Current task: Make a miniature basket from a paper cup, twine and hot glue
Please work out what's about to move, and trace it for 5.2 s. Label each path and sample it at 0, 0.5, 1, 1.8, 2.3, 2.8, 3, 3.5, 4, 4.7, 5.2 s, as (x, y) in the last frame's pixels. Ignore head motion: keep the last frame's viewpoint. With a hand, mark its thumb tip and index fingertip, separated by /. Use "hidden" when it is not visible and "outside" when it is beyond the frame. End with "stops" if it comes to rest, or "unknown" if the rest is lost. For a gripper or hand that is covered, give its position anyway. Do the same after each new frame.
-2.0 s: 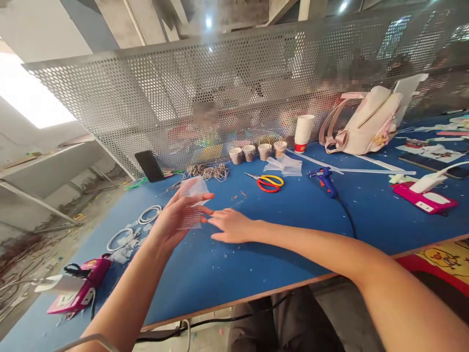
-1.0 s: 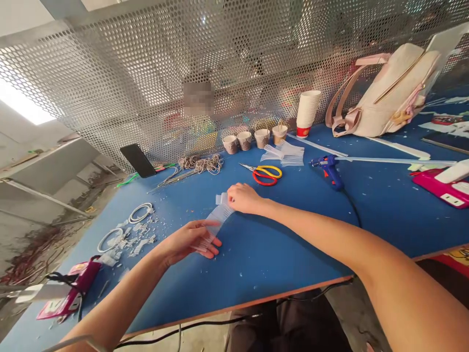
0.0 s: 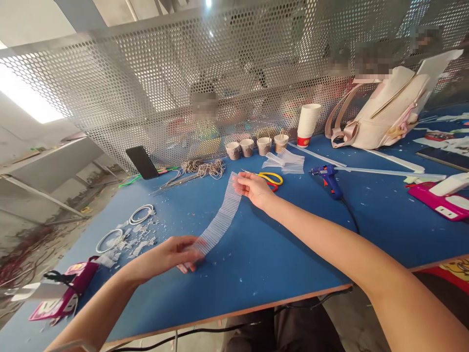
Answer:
translucent white pleated ribbon strip: (221, 221) (224, 209) (216, 209) (225, 212) (223, 218) (222, 218) (221, 205) (232, 206) (234, 209) (231, 209) (216, 204)
scissors with red and yellow handles: (269, 179) (269, 179) (269, 179) (269, 179) (259, 181) (258, 182) (250, 192) (250, 203) (253, 202) (245, 206) (246, 219)
left hand: (202, 254)/(208, 249) (230, 194)/(227, 182) (222, 199)/(223, 181) (218, 192)/(221, 184) (210, 214)/(214, 209) (212, 224)/(210, 225) (212, 207)/(207, 208) (226, 212)/(228, 208) (230, 218)/(232, 211) (231, 223)/(232, 211) (210, 214)/(208, 202)
right hand: (237, 179)/(239, 175) (231, 177)/(231, 173) (235, 173)/(235, 169) (255, 167)/(260, 177) (267, 190)/(268, 184) (254, 184)/(255, 187) (241, 197)/(248, 200) (236, 216)/(247, 215) (238, 217)/(249, 214) (241, 223)/(244, 216) (245, 224)/(249, 228)

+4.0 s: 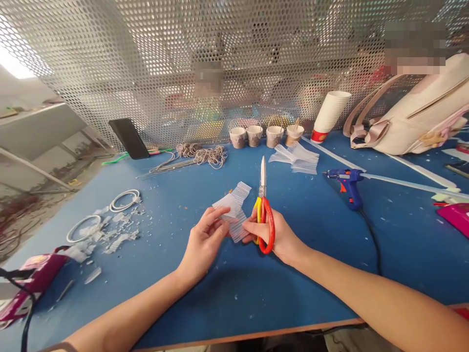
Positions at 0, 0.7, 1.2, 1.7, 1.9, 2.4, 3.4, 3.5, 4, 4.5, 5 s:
translucent white pleated ribbon strip: (234, 210) (231, 210) (214, 203) (207, 203) (207, 205) (207, 207) (204, 204) (203, 204) (199, 202) (187, 210) (190, 209)
scissors with red and yellow handles: (263, 210) (252, 214) (257, 234) (255, 242) (252, 245) (253, 248) (266, 237) (256, 244) (228, 268) (212, 276) (214, 272)
left hand: (229, 222)/(232, 212) (230, 227)/(232, 212) (205, 215)/(204, 198) (205, 215)/(200, 195) (206, 218)/(202, 197) (208, 222)/(201, 197) (206, 215)/(194, 194) (206, 215)/(192, 194) (202, 215)/(195, 195) (193, 220)/(184, 195) (197, 220)/(187, 195)
right hand: (239, 223)/(252, 218) (242, 229)/(246, 221) (250, 237)/(251, 237) (249, 248)/(258, 257) (246, 250)/(258, 258) (245, 253)/(252, 260) (255, 244)/(257, 222) (244, 251)/(251, 228) (214, 253)/(225, 246) (201, 265)/(211, 244) (203, 261)/(212, 244)

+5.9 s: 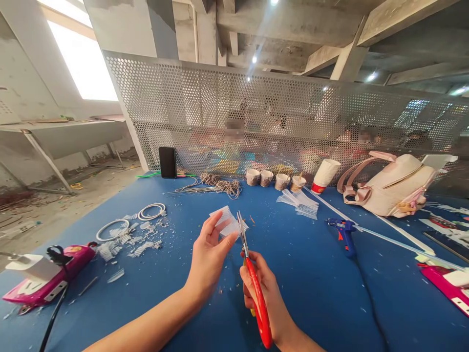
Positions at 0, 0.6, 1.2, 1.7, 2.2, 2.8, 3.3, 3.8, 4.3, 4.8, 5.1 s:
translucent white pleated ribbon strip: (229, 222) (228, 222) (231, 222) (233, 224) (235, 224) (237, 224) (239, 226) (239, 223) (236, 224) (235, 224) (231, 222)
scissors with red and yellow handles: (251, 271) (254, 274) (261, 275) (272, 277) (273, 279) (271, 280) (270, 279) (276, 281) (274, 276) (263, 280) (265, 279)
left hand: (236, 232)/(223, 212) (237, 232)/(224, 212) (239, 234)/(228, 212) (243, 238)/(232, 212) (242, 238)/(234, 212) (244, 244)/(238, 214) (249, 250)/(242, 214) (237, 233)/(239, 215) (239, 238)/(236, 214) (243, 241)/(236, 212) (240, 240)/(231, 209)
right hand: (242, 262)/(240, 263) (243, 264)/(245, 270) (250, 268)/(248, 271) (261, 274)/(259, 277) (261, 276)/(258, 278) (260, 277)/(259, 281) (261, 278)/(258, 278) (267, 280)/(261, 275) (265, 269)/(261, 270) (251, 278)/(250, 272) (253, 278)/(252, 269)

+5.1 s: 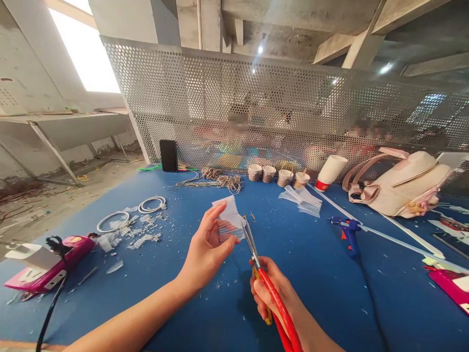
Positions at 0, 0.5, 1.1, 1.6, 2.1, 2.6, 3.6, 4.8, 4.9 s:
scissors with red and yellow handles: (263, 277) (254, 279) (253, 278) (251, 276) (253, 274) (255, 273) (266, 275) (278, 276) (278, 276)
left hand: (238, 236)/(230, 204) (232, 234)/(221, 204) (233, 236)/(223, 206) (234, 236)/(223, 206) (234, 237)/(224, 207) (235, 238)/(225, 207) (240, 242)/(232, 207) (242, 247)/(235, 210) (242, 247)/(235, 209)
right hand: (250, 275)/(250, 265) (239, 278)/(241, 269) (242, 275)/(241, 269) (239, 274)/(238, 273) (243, 268)/(240, 263) (244, 267)/(242, 263) (252, 280)/(254, 272) (265, 284)/(263, 276) (267, 283)/(264, 277)

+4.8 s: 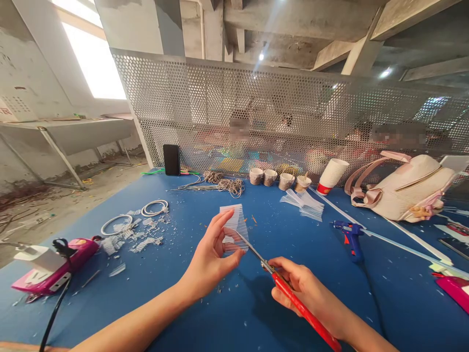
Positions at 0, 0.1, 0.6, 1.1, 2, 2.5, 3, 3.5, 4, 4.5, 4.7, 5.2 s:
scissors with red and yellow handles: (280, 281) (280, 281) (280, 280) (276, 279) (264, 280) (257, 285) (258, 284) (256, 286) (253, 285) (250, 286) (249, 286) (252, 282)
left hand: (243, 251)/(236, 213) (243, 250)/(236, 213) (243, 251)/(237, 213) (242, 249)/(235, 211) (241, 243)/(228, 209) (228, 231)/(224, 212) (236, 239)/(230, 214) (236, 242)/(229, 213) (237, 240)/(228, 213) (237, 240)/(227, 213) (237, 241)/(227, 214) (239, 244)/(233, 217)
right hand: (267, 288)/(264, 281) (268, 288)/(266, 282) (268, 288)/(265, 283) (261, 287)/(263, 284) (248, 278)/(248, 281) (244, 286)/(242, 281) (241, 289)/(243, 281) (238, 287)/(241, 279) (234, 285)/(237, 280) (238, 281)/(233, 281) (238, 279)/(232, 272) (241, 272)/(234, 267)

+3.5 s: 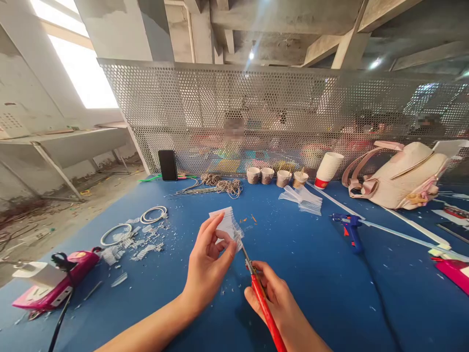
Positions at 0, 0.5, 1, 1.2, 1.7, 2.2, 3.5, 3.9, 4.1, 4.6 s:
translucent white pleated ribbon strip: (228, 226) (227, 225) (226, 226) (226, 226) (233, 230) (236, 229) (240, 235) (241, 231) (242, 233) (245, 239)
scissors with red and yellow handles: (257, 285) (254, 284) (251, 285) (250, 286) (253, 282) (255, 281) (299, 248) stops
left hand: (235, 242)/(227, 215) (236, 241)/(226, 214) (236, 241)/(224, 215) (236, 242)/(225, 216) (238, 245)/(230, 218) (239, 245)/(231, 219) (238, 240)/(242, 229) (246, 248)/(241, 218) (244, 251)/(243, 219) unknown
right hand: (240, 287)/(243, 279) (235, 285)/(239, 281) (239, 281)/(235, 282) (239, 279)/(234, 273) (242, 273)/(235, 268) (246, 272)/(237, 268) (241, 240)/(244, 249) (239, 258)/(245, 252) (239, 259)/(245, 253) (259, 239)/(251, 232)

